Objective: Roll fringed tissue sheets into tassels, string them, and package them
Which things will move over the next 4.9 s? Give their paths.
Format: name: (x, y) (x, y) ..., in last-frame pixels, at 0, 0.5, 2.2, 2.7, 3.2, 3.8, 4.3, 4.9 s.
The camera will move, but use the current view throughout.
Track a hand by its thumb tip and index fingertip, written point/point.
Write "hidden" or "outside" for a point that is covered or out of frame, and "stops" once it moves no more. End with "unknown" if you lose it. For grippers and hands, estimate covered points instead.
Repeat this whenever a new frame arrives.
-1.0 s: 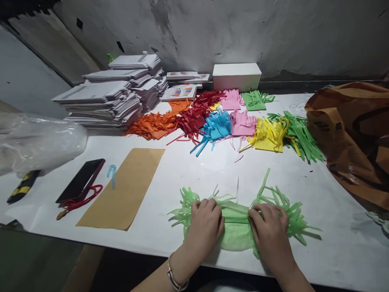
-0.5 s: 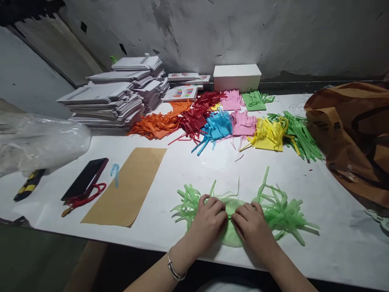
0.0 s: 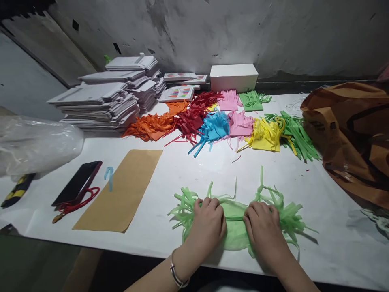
green fringed tissue tassel: (235, 217) (232, 212) (371, 269) (363, 247) (357, 233) (384, 229) (357, 227) (357, 213)
brown fabric bag: (353, 140) (353, 140) (353, 140) (355, 142) (340, 145) (364, 145) (351, 149) (354, 150)
left hand: (221, 215)/(222, 219) (228, 214)/(226, 221) outside/(364, 251) (357, 161)/(351, 162) (324, 164)/(326, 159) (320, 169)/(323, 167) (308, 159)/(303, 163) (302, 171)/(305, 175)
right hand: (247, 214)/(246, 219) (240, 218)/(236, 225) unknown

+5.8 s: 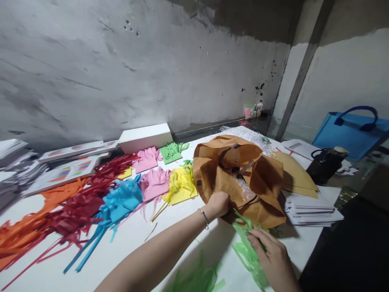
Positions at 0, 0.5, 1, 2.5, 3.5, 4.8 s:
green fringed tissue tassel: (250, 250) (248, 250) outside outside outside outside
green fringed tissue tassel: (196, 277) (196, 277) (196, 277) (196, 277) (196, 277) outside
left hand: (232, 204)/(229, 199) (231, 191)/(230, 193) outside/(184, 283) outside outside unknown
right hand: (252, 237)/(247, 235) (255, 235)/(247, 233) outside outside outside outside

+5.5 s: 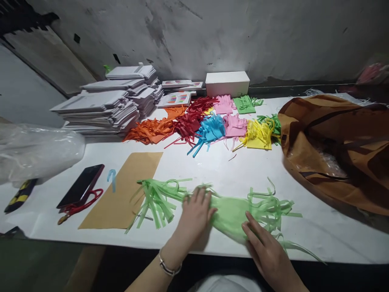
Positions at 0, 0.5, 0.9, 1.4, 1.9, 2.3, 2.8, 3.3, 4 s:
green fringed tissue tassel: (230, 216) (234, 217) (235, 210) (236, 211) (233, 215) (233, 213) (230, 212) (230, 223) (232, 222)
left hand: (211, 207)/(210, 195) (224, 231)/(229, 232) (222, 203)/(220, 208) (229, 213)/(231, 207) (218, 215)/(220, 220) (220, 208)/(222, 209) (218, 207)/(221, 208) (224, 223)/(227, 228) (223, 222)/(228, 224)
right hand: (254, 239)/(241, 227) (251, 235)/(241, 230) (248, 205)/(245, 201) (243, 220)/(235, 217) (247, 218)/(245, 223) (247, 210)/(246, 219) (242, 216)/(237, 212) (241, 225)/(234, 228) (241, 224)/(236, 225)

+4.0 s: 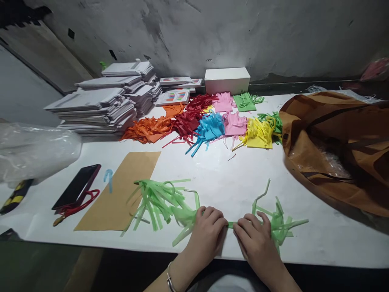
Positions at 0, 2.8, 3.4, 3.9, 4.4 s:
green fringed tissue tassel: (231, 225) hidden hidden (286, 236) (271, 252)
brown fabric bag: (339, 149) (336, 150) (347, 153) stops
left hand: (222, 224)/(228, 227) (312, 165)/(309, 167) (332, 184)/(324, 184) (295, 226)/(287, 216) (269, 243)/(280, 248)

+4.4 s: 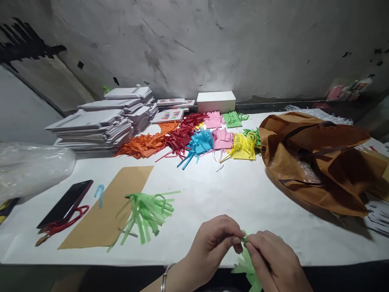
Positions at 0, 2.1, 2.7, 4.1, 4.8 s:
green fringed tissue tassel: (246, 251) (156, 179) stops
left hand: (238, 238)/(245, 240) (195, 165)/(199, 162) (240, 157)/(239, 157) (244, 157)/(243, 158) (243, 153)/(242, 149)
right hand: (250, 243)/(248, 255) (234, 159)/(237, 156) (248, 157)/(246, 158) (249, 152)/(253, 144) (253, 151)/(258, 144)

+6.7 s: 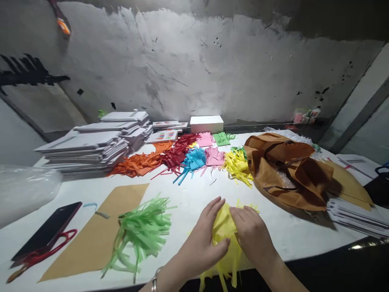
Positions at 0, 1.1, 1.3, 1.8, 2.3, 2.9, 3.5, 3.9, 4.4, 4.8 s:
yellow fringed tissue sheet: (227, 235) (216, 230) (216, 229) (223, 228) (226, 229) (222, 228) (220, 229) (217, 228) (219, 229) (227, 231)
left hand: (222, 239)/(226, 202) (199, 264)/(211, 236) (221, 252)/(225, 243) (218, 249)/(224, 241) (216, 251)/(223, 243) (214, 251)/(222, 242) (206, 223)/(204, 232) (205, 224)/(204, 231) (213, 234)/(215, 235) (208, 235)/(210, 237)
right hand: (242, 221)/(227, 211) (232, 240)/(224, 230) (229, 244)/(222, 232) (240, 239)/(239, 226) (263, 227)/(258, 224) (230, 242)/(223, 241) (227, 216)/(231, 224) (225, 228)/(220, 228) (222, 232)/(220, 232) (250, 221)/(246, 219)

